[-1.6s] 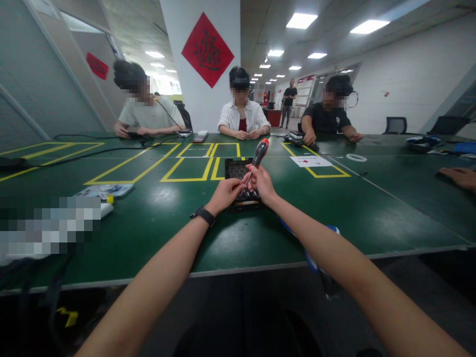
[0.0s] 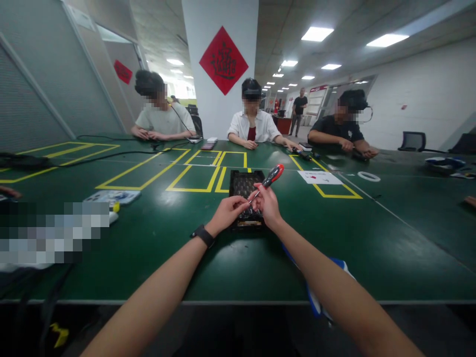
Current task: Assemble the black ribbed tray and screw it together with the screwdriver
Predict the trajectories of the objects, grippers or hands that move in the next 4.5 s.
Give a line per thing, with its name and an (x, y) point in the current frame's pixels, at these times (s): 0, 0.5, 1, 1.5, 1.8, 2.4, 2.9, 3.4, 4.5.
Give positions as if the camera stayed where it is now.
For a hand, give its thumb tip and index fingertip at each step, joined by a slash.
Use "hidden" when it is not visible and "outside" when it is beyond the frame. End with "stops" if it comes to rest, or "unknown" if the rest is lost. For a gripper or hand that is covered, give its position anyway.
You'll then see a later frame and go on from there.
red and black screwdriver: (265, 184) (261, 182) (261, 183) (259, 181) (258, 181) (256, 183) (257, 183) (259, 182) (275, 182)
left hand: (249, 205)/(249, 207) (252, 211)/(246, 211) (247, 207)/(246, 210) (245, 207)/(244, 210) (248, 210)/(244, 211) (245, 209)/(244, 210) (245, 209)/(243, 210) (246, 209)/(243, 209) (239, 200)/(240, 199)
right hand: (261, 185)/(256, 186) (257, 186)/(254, 188) (258, 188)/(253, 186) (258, 185)/(253, 185) (256, 186)/(253, 185) (254, 186)/(251, 185) (253, 187)/(251, 185) (256, 186)/(252, 184) (269, 183)/(268, 179)

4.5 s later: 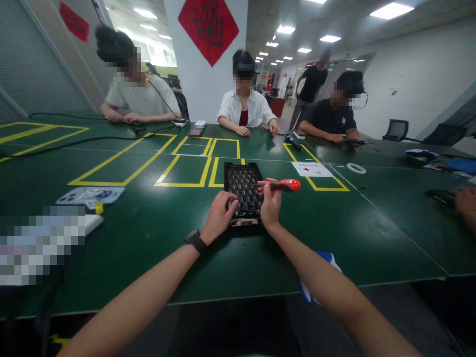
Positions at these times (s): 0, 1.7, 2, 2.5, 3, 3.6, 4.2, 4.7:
left hand: (237, 202)/(238, 201) (230, 203)/(233, 201) (236, 206)/(237, 203) (238, 206)/(238, 206) (238, 208)/(238, 208) (239, 206)/(243, 206) (244, 211)/(252, 213) (245, 214)/(252, 215)

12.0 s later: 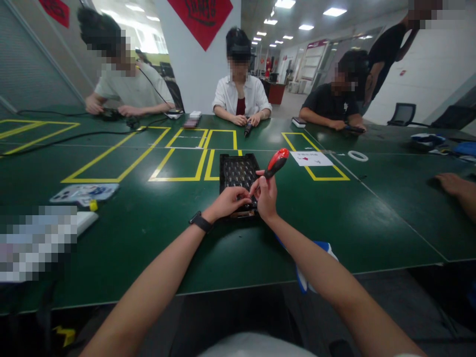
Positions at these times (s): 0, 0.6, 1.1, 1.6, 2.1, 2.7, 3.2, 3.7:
red and black screwdriver: (268, 174) (268, 172) (266, 172) (266, 173) (263, 172) (264, 170) (267, 173) (253, 179)
left hand: (252, 201)/(249, 202) (254, 204)/(249, 203) (252, 201)/(251, 201) (252, 201)/(251, 200) (250, 199)/(252, 200) (250, 200)/(252, 201) (244, 189)/(246, 183) (234, 185)/(227, 192)
right hand: (263, 178)/(258, 175) (263, 177)/(259, 174) (263, 177)/(258, 173) (263, 177)/(259, 173) (261, 177)/(258, 173) (263, 177)/(259, 172) (261, 176)/(262, 175) (250, 182)/(251, 178)

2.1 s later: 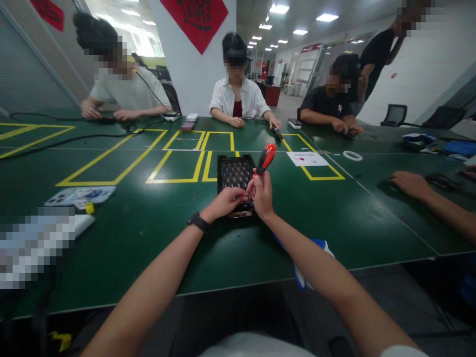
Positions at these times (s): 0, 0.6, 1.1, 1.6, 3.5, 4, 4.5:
red and black screwdriver: (260, 172) (261, 170) (263, 173) (250, 178) (265, 176) (264, 177) (263, 180)
left hand: (248, 199)/(249, 200) (247, 199)/(249, 200) (241, 189)/(243, 183) (231, 186)/(224, 192) (231, 185)/(233, 182) (229, 187)/(234, 183) (232, 189)/(236, 187)
right hand: (258, 177)/(254, 173) (259, 176)/(255, 172) (257, 176)/(258, 174) (247, 182)/(248, 178) (264, 175)/(260, 181) (260, 177)/(257, 179) (255, 178)/(252, 180)

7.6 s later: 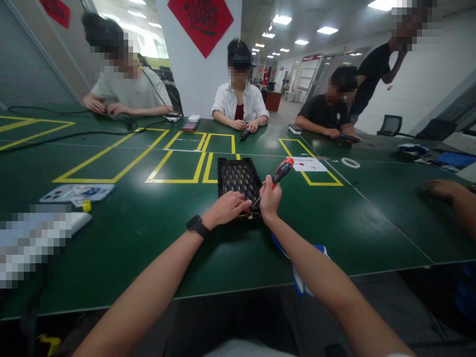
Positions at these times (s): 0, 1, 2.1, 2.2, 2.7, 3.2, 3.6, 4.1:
red and black screwdriver: hidden (274, 178) (266, 177) stops
left hand: (252, 202)/(251, 213) (221, 187)/(221, 187) (253, 206)/(249, 205) stops

